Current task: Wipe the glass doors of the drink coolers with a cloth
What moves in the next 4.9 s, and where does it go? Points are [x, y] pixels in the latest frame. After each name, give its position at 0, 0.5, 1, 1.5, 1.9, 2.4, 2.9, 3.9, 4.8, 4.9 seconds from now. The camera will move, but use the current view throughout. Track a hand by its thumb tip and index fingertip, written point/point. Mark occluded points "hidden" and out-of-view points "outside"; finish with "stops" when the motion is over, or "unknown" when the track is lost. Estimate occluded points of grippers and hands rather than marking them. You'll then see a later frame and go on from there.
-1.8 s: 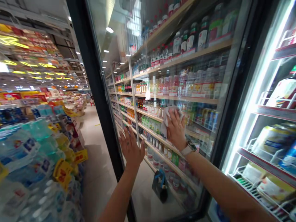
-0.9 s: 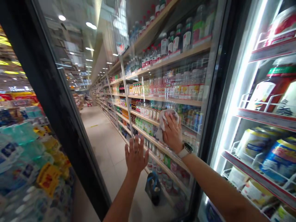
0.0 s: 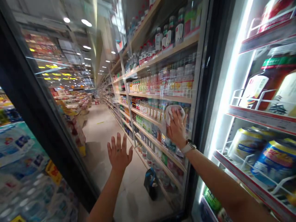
white cleaning cloth: [173, 117] [163, 147] [145, 152] [143, 128] [143, 165] [143, 146] [142, 131] [140, 125] [139, 153] [140, 164]
black-framed glass cooler door: [129, 105] [132, 107] [133, 105] [136, 106] [135, 110] [135, 108] [136, 107] [137, 108] [139, 108] [140, 108]
left hand: [131, 146]/[124, 136] [131, 147]/[125, 136] [130, 149]/[125, 137] [130, 150]/[125, 138] [131, 151]/[126, 139] [130, 151]/[125, 140] [130, 152]/[125, 140] [129, 153]/[125, 140] [127, 151]/[126, 140] [127, 151]/[125, 140]
right hand: [168, 126]/[165, 114] [161, 151]/[155, 144] [148, 158]/[138, 155] [145, 139]/[136, 133] [149, 167]/[140, 168] [148, 152]/[137, 152] [146, 137]/[135, 133] [143, 134]/[132, 128] [145, 157]/[134, 157] [146, 169]/[137, 171]

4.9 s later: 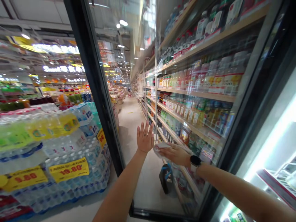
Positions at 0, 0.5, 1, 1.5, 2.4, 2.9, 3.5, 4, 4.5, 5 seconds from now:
white cleaning cloth: [161, 149] [172, 114] [161, 147] [165, 135] [163, 142] [202, 103] [183, 145] [199, 138] [171, 118] [146, 144]
black-framed glass cooler door: [169, 99] [168, 98] [166, 98] [166, 98] [166, 100] [163, 99] [160, 98] [160, 98] [163, 98] [164, 104]
left hand: [152, 135]/[152, 125] [151, 134]/[152, 125] [151, 135]/[152, 125] [151, 134]/[152, 124] [152, 135]/[152, 125] [152, 135]/[153, 125] [152, 134]/[153, 125] [153, 134]/[153, 125] [153, 135]/[153, 125] [136, 144]/[135, 132]
right hand: [166, 155]/[158, 154] [171, 122]/[163, 114] [166, 150]/[158, 148] [170, 141]/[161, 137] [166, 148]/[158, 143] [195, 115]/[190, 103] [189, 148]/[178, 147] [199, 143]/[190, 136] [173, 126]/[165, 118] [149, 149]/[140, 145]

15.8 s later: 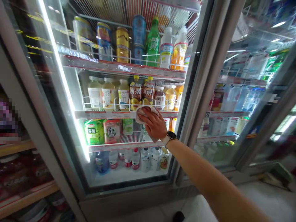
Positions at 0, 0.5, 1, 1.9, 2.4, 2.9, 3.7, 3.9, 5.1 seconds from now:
white cleaning cloth: [145, 115] [144, 115] [146, 119] [144, 110] [143, 122] [141, 127] [141, 129] [138, 126] [132, 134]
right hand: [145, 124]/[138, 116] [144, 123]/[137, 115] [144, 125]/[138, 116] [140, 119]/[137, 106] [141, 127]/[136, 116] [138, 137]/[140, 121] [149, 119]/[145, 108] [148, 121]/[147, 109] [147, 124]/[149, 112]

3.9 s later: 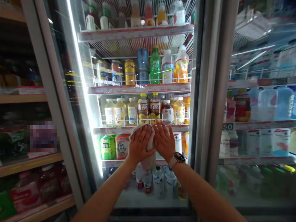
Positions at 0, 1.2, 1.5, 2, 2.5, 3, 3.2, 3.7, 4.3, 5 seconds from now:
white cleaning cloth: [144, 142] [138, 150] [139, 141] [141, 136] [138, 146] [135, 157] [130, 135] [126, 161] [122, 154] [137, 155]
left hand: [154, 145]/[149, 129] [145, 148]/[145, 137] [150, 140]/[144, 128] [150, 136]/[150, 124] [146, 146]/[148, 135] [142, 156]/[145, 146] [138, 135]/[135, 123] [133, 158]/[134, 148] [129, 155]/[128, 144] [146, 156]/[146, 145]

